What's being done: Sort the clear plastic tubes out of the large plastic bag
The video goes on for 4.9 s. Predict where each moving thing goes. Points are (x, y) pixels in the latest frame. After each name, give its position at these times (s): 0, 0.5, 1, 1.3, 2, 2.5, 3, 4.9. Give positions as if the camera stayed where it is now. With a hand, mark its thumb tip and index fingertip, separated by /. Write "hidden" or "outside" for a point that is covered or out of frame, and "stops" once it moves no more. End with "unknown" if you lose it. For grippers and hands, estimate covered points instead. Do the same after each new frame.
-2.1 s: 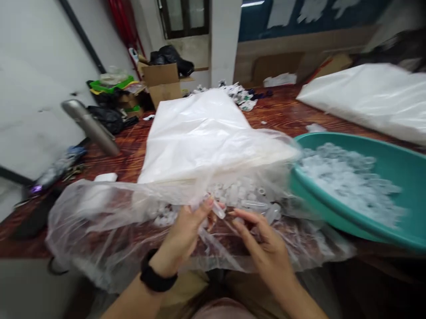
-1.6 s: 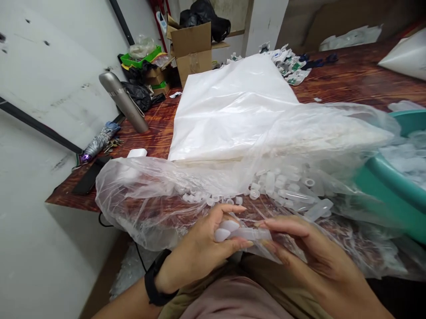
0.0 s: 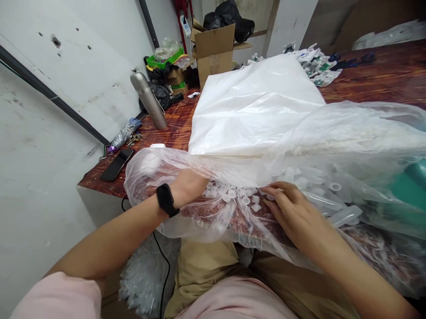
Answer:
large clear plastic bag: (266, 186) (266, 186) (266, 186) (266, 186) (266, 186) (266, 186) (266, 186) (257, 167)
bunch of clear plastic tubes: hidden hidden hidden (240, 206) (240, 215) (243, 222) (240, 221) hidden
left hand: (214, 174)/(220, 176) (226, 179)/(230, 175) (230, 177)/(226, 179) (255, 190)/(250, 197) (245, 206)/(236, 204) (254, 215)/(246, 212) (249, 214)/(243, 210) (222, 107)/(223, 115)
right hand: (266, 201)/(259, 189) (277, 214)/(267, 200) (286, 215)/(279, 203) (272, 224)/(268, 213) (267, 232)/(269, 221) (279, 236)/(270, 211) (275, 226)/(263, 210) (271, 162)/(266, 139)

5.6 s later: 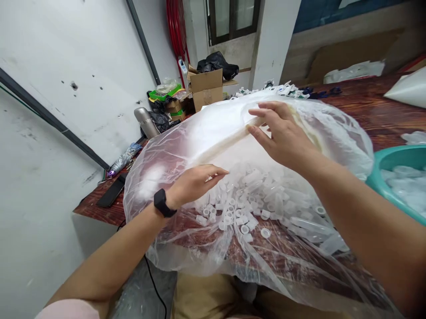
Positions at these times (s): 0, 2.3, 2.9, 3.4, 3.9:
teal plastic basin: (403, 184) (403, 184) (311, 141) (272, 123) (247, 122)
large clear plastic bag: (250, 195) (254, 210) stops
left hand: (222, 177)/(227, 175) (218, 162)/(227, 147) (233, 149)/(237, 131) (230, 154)/(228, 146) (218, 175)/(224, 170)

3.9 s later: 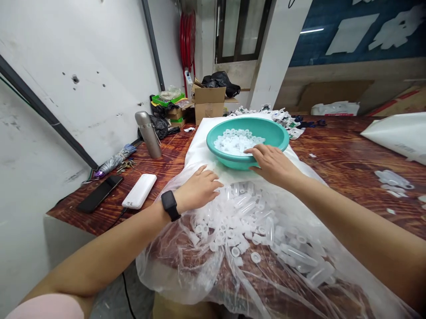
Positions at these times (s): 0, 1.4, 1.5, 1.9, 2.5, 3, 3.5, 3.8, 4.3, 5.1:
bunch of clear plastic tubes: hidden hidden hidden (251, 246) (247, 257) (245, 256) (236, 245) (231, 238) (224, 228) (219, 236)
left hand: (214, 191)/(220, 186) (246, 210)/(247, 203) (252, 216)/(251, 210) (262, 243)/(250, 238) (249, 251)/(234, 236) (253, 255)/(236, 245) (253, 218)/(248, 211) (243, 215)/(243, 208) (237, 225)/(230, 222) (227, 226)/(222, 228)
right hand: (247, 166)/(245, 154) (277, 265)/(268, 253) (281, 263)/(272, 251) (274, 272)/(265, 258) (265, 271)/(254, 243) (264, 259)/(245, 249) (258, 249)/(248, 236) (257, 242)/(247, 228) (246, 234)/(245, 235) (253, 250)/(246, 241)

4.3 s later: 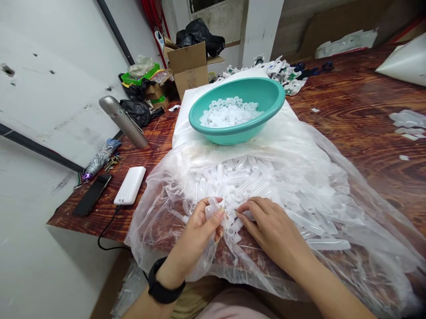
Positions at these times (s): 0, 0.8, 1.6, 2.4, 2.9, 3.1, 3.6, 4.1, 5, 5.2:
bunch of clear plastic tubes: (214, 211) (208, 221) (225, 235) (227, 238) (232, 245) (229, 242) (224, 227) (228, 231) (235, 239) (236, 246)
left hand: (225, 207)/(222, 202) (213, 211)/(212, 211) (228, 225)/(228, 225) (230, 228)/(225, 227) (240, 240)/(231, 237) (236, 237)/(232, 234) (218, 213)/(222, 213) (211, 191)/(204, 185) (236, 243)/(238, 230) (236, 246)/(241, 238)
right hand: (240, 211)/(239, 211) (246, 227)/(238, 219) (251, 239)/(246, 234) (250, 241)/(240, 231) (256, 245)/(247, 229) (254, 248)/(245, 222) (254, 236)/(239, 220) (252, 228)/(241, 212) (254, 245)/(242, 228) (256, 251)/(244, 235)

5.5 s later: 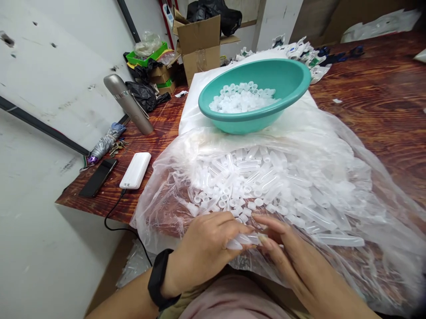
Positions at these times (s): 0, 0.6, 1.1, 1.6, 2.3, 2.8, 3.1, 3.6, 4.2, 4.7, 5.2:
bunch of clear plastic tubes: (244, 241) (244, 249) (230, 210) (232, 221) (236, 243) (235, 234) (236, 233) (241, 256) (243, 259) (241, 256) (240, 243)
left hand: (249, 243)/(250, 231) (242, 242)/(247, 240) (227, 209)/(227, 210) (223, 182)/(217, 181) (239, 238)/(244, 231) (247, 240)/(243, 229) (248, 243)/(237, 233) (244, 250)/(251, 244) (241, 247)/(251, 243) (240, 245)/(249, 244) (232, 181)/(227, 180)
right hand: (264, 245)/(253, 218) (262, 245)/(245, 225) (255, 228)/(245, 211) (262, 211)/(249, 200) (261, 238)/(248, 224) (266, 222)/(254, 221) (263, 234)/(251, 217) (266, 251)/(251, 227) (264, 248)/(249, 224) (264, 254)/(248, 231) (255, 209)/(243, 200)

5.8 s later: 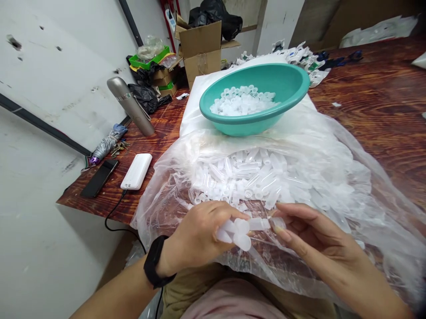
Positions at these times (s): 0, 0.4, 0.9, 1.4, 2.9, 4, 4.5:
bunch of clear plastic tubes: (240, 230) (243, 255) (246, 266) (233, 278) hidden hidden hidden
left hand: (245, 234)/(245, 220) (240, 238)/(248, 234) (245, 250)/(250, 243) (235, 262)/(238, 256) (230, 185)/(230, 179) (245, 248)/(243, 240) (246, 249)/(243, 246)
right hand: (277, 229)/(271, 211) (272, 248)/(260, 224) (272, 255)/(257, 229) (260, 276)/(241, 248) (278, 223)/(271, 210) (258, 251)/(248, 223) (257, 259)/(241, 235)

